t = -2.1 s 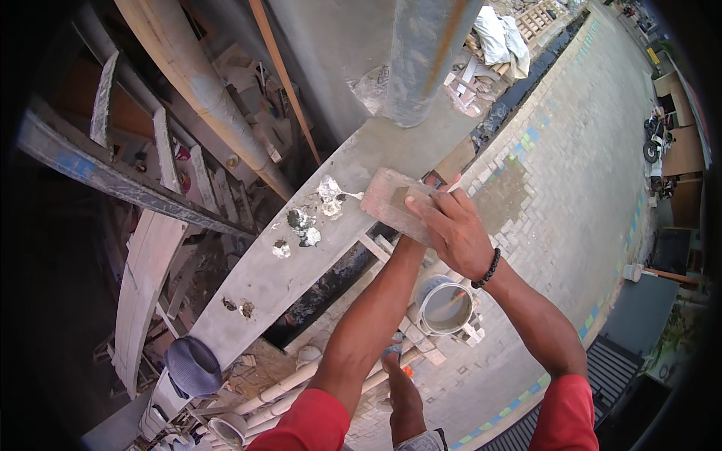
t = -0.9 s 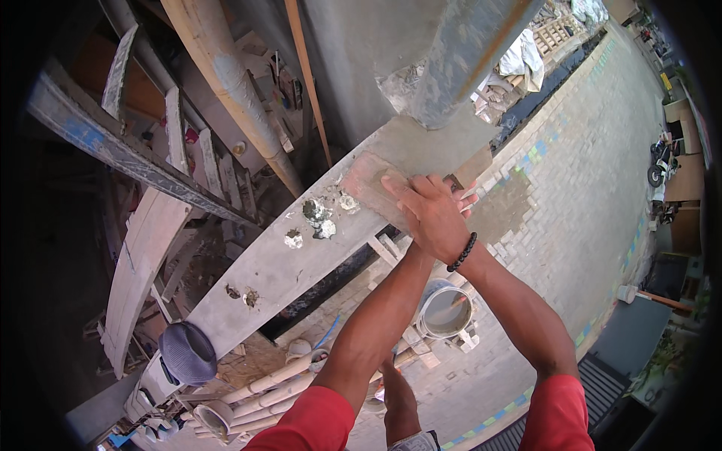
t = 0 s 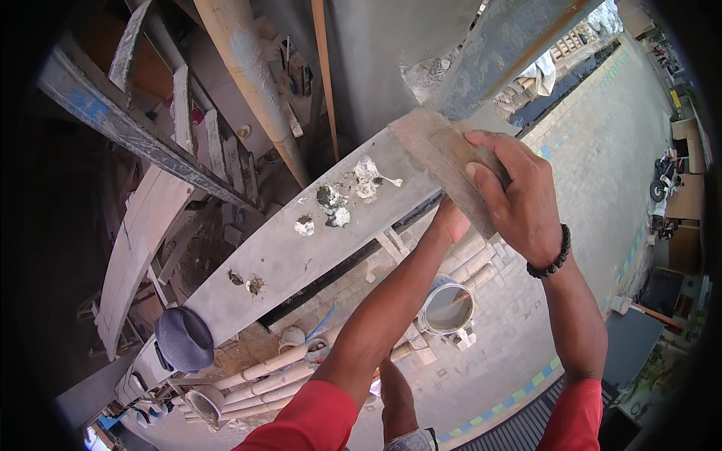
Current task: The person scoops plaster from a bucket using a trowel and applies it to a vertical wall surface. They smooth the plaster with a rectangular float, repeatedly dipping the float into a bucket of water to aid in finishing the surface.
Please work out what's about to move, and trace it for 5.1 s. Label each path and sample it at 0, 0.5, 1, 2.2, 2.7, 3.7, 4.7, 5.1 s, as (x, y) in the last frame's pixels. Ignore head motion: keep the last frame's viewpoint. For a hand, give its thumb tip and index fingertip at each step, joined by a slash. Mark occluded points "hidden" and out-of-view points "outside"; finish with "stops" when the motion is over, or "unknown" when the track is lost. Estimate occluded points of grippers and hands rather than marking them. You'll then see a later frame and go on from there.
rectangular plastering float: (449, 167) (399, 86) (393, 109) (443, 168) (500, 288) (454, 329) (471, 288) (437, 176)
left hand: (467, 180)/(474, 170) (416, 310)/(407, 285) (361, 374)/(355, 356) (341, 382)/(336, 365) (333, 390)/(329, 373) (362, 396)/(357, 375) (231, 319)/(253, 308) (233, 328)/(264, 319)
right hand: (475, 170)/(467, 145) (388, 63)/(387, 58) (384, 88)/(382, 84) (462, 185)/(455, 149) (507, 300)/(513, 276) (463, 330)/(462, 323) (481, 311)/(495, 275) (462, 201)/(456, 162)

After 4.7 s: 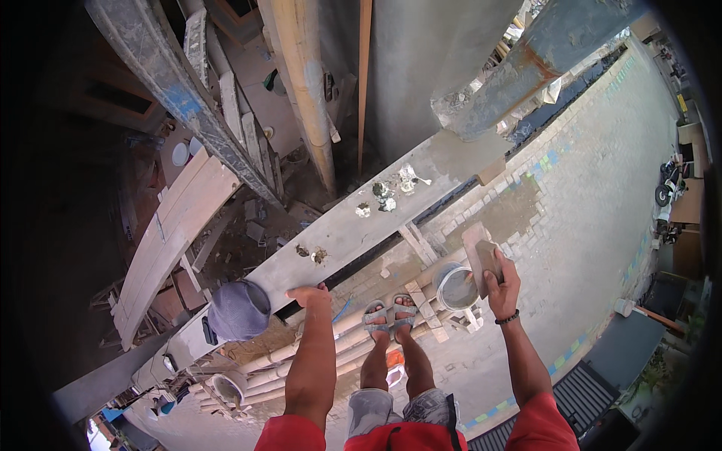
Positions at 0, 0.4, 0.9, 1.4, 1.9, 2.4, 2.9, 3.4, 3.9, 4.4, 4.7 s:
rectangular plastering float: (482, 259) (459, 179) (476, 182) (486, 177) (446, 179) (433, 177) (442, 118) (438, 115) (434, 126) (450, 157) (478, 190)
left hand: (286, 290)/(303, 282) (287, 298)/(311, 292) (287, 300)/(311, 298) (287, 299)/(309, 297) (287, 301)/(311, 299) (287, 305)/(311, 302) (291, 302)/(313, 301) (289, 301)/(317, 301) (287, 304)/(313, 303) (284, 301)/(307, 301) (283, 301)/(305, 299)
right hand: (489, 276)/(498, 250) (475, 197)/(472, 170) (489, 201)/(486, 174) (490, 192)/(497, 169) (462, 199)/(458, 175) (451, 184)/(444, 162) (443, 111)/(442, 109) (437, 113)/(434, 109) (447, 121)/(436, 100) (465, 171)/(461, 146) (489, 205)/(485, 179)

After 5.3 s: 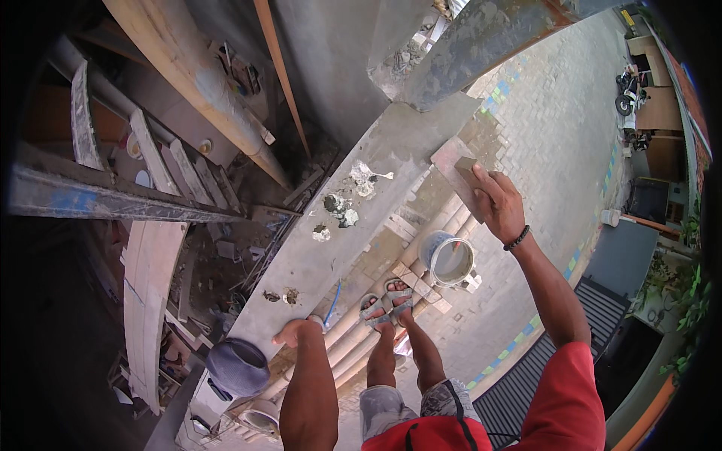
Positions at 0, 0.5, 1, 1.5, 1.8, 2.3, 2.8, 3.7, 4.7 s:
rectangular plastering float: (464, 176) (446, 147) (447, 163) (400, 204) (462, 139) (416, 171) (388, 214) (458, 144) (413, 138)
right hand: (481, 188)/(475, 160) (459, 162)/(459, 135) (462, 186)/(468, 154) (432, 210)/(422, 183) (474, 157)/(477, 130) (437, 193)/(436, 163) (419, 220)/(413, 190) (464, 169)/(468, 142) (429, 164)/(417, 138)

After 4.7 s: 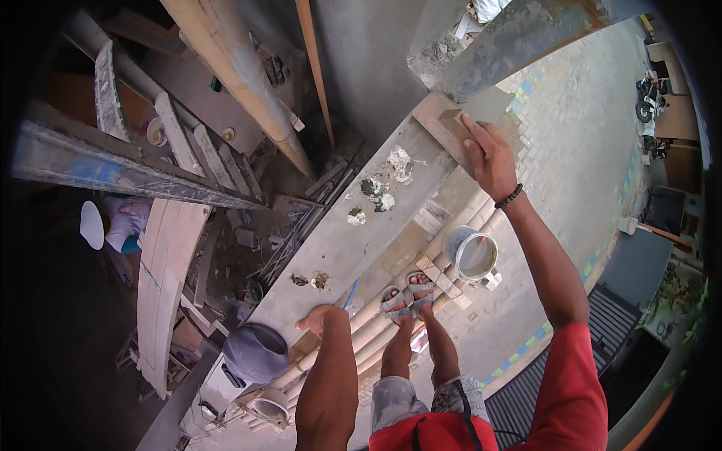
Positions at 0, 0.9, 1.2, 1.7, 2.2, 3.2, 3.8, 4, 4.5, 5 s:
rectangular plastering float: (448, 129) (430, 96) (425, 96) (447, 100) (440, 124) (446, 170) (459, 287) (451, 313) (435, 332) (355, 378)
left hand: (294, 329)/(319, 319) (294, 329)/(314, 317) (295, 330)/(312, 316) (295, 329)/(311, 321) (291, 326)/(309, 321) (290, 330)/(308, 316) (299, 325)/(321, 310) (305, 316)/(328, 312) (324, 299)/(331, 287) (357, 397)/(355, 394)
right hand: (462, 155)/(452, 128) (439, 81)/(431, 69) (416, 79)/(410, 75) (460, 103)/(449, 76) (466, 141)/(457, 115) (470, 190)/(466, 164) (476, 291)/(463, 285) (463, 314)/(453, 311) (430, 323)/(423, 318) (357, 376)/(348, 365)

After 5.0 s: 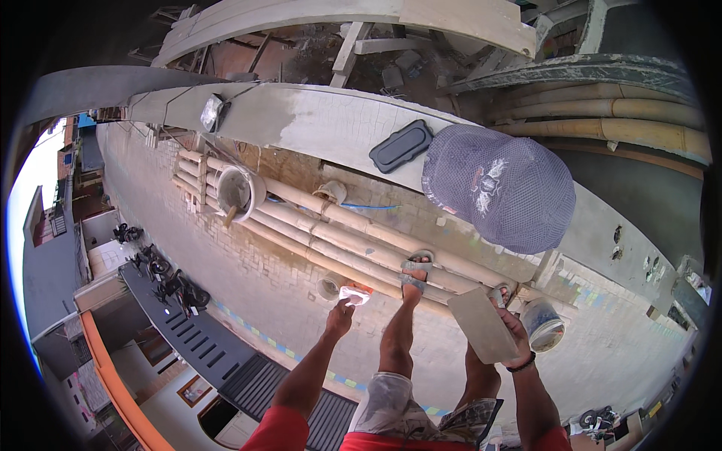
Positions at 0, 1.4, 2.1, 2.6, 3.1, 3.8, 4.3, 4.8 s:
rectangular plastering float: (483, 325) (342, 89) (431, 78) (374, 92) (317, 94) (291, 252) (485, 370) (496, 382)
white plaster bucket with trowel: (238, 192) (238, 192) (238, 192) (256, 202) (330, 231) (395, 266) (469, 292) (525, 313)
left hand: (356, 307)/(350, 300) (341, 363)/(346, 362) (263, 209)/(275, 213) (278, 231)/(283, 228) (316, 267)/(318, 254) (353, 281)/(355, 270) (413, 287)/(414, 274) (471, 300)/(473, 288)
right hand: (497, 327)/(490, 307) (351, 94)/(348, 83) (428, 105)/(440, 80) (383, 98)/(373, 85) (322, 102)/(325, 86) (313, 262)/(303, 229) (490, 378)/(489, 365) (499, 390)/(499, 380)

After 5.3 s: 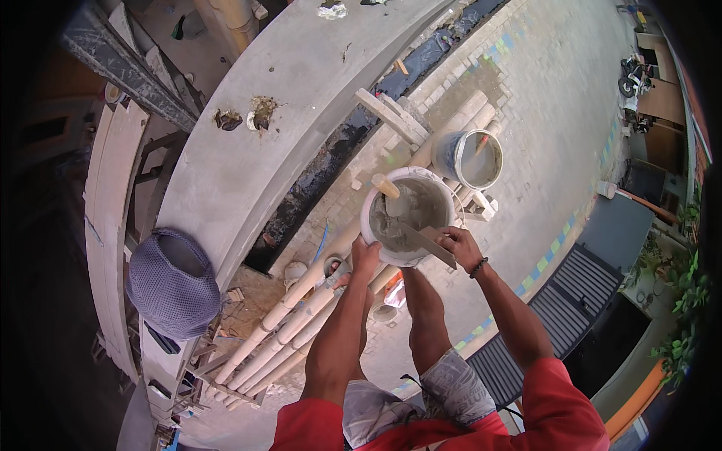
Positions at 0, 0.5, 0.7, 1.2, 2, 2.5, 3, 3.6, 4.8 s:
rectangular plastering float: (431, 244) (420, 227) (414, 225) (419, 233) (475, 271) (448, 262) (427, 263) (425, 289) (527, 153)
white plaster bucket with trowel: (407, 215) (407, 207) (407, 204) (408, 205) (408, 216) (330, 268) (281, 322) stops
left hand: (378, 242)/(373, 231) (384, 232)/(379, 223) (385, 232)/(381, 222) (384, 233)/(380, 223) (383, 241)/(379, 230) (338, 298)/(332, 289) (334, 333)/(328, 327) (343, 333)/(347, 338) (215, 183)/(180, 189)
right hand: (440, 241)/(437, 235) (427, 223)/(425, 219) (423, 220)/(422, 218) (430, 224)/(422, 224) (488, 271)/(477, 264) (460, 247)/(437, 244) (423, 245)/(404, 254) (426, 271)/(404, 278) (547, 168)/(523, 148)

